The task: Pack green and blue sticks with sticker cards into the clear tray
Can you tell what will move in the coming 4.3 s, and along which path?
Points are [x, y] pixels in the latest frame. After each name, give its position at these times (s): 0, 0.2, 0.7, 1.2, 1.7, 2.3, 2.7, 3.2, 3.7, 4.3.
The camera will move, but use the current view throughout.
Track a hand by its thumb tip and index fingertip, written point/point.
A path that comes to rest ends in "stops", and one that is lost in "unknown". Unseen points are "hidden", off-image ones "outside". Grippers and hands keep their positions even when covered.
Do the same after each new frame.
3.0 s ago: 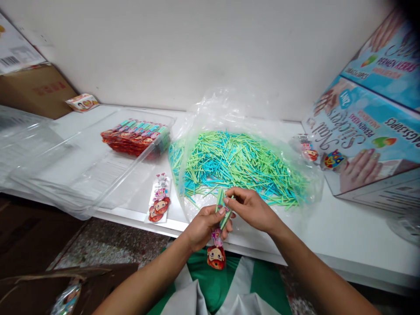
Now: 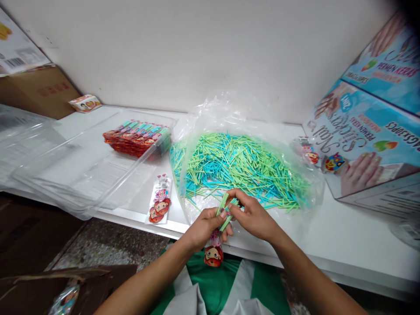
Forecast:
clear packet with red cartoon sticker card: [215, 245] [214, 245] [212, 243] [213, 234] [212, 222] [212, 197] [211, 192] [137, 137] [129, 112] [122, 125]
small bunch of green and blue sticks: [226, 212] [226, 212] [226, 213] [226, 210] [218, 200] [215, 193] [213, 190] [137, 121] [133, 105] [127, 121]
left hand: [229, 213]/[231, 223] [228, 212]/[231, 223] [228, 214]/[232, 224] [231, 213]/[232, 219] [220, 203]/[225, 205] [217, 207]/[215, 186] [211, 203]/[211, 187] [139, 136]/[131, 129] [131, 111]/[123, 105] [122, 122]/[112, 114]
right hand: [232, 206]/[225, 202] [230, 205]/[225, 205] [225, 195]/[224, 201] [225, 194]/[221, 198] [236, 179]/[233, 175] [227, 189]/[225, 191] [223, 184]/[222, 185] [232, 170]/[229, 167] [240, 175]/[239, 174] [225, 175]/[225, 176]

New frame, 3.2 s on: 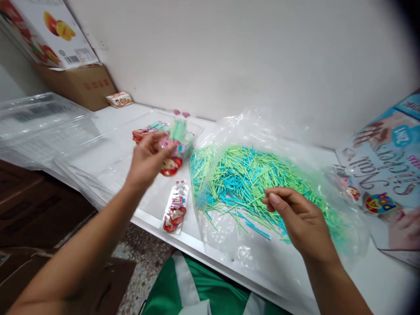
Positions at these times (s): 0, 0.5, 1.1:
clear packet with red cartoon sticker card: [175, 145] [163, 116] [152, 126]
small bunch of green and blue sticks: [178, 130] [168, 109] [157, 122]
left hand: [178, 146]/[170, 137] [166, 115]/[159, 108] [152, 123]/[145, 114]
right hand: [272, 199]/[266, 194] [277, 204]/[272, 201] [256, 199]/[253, 198]

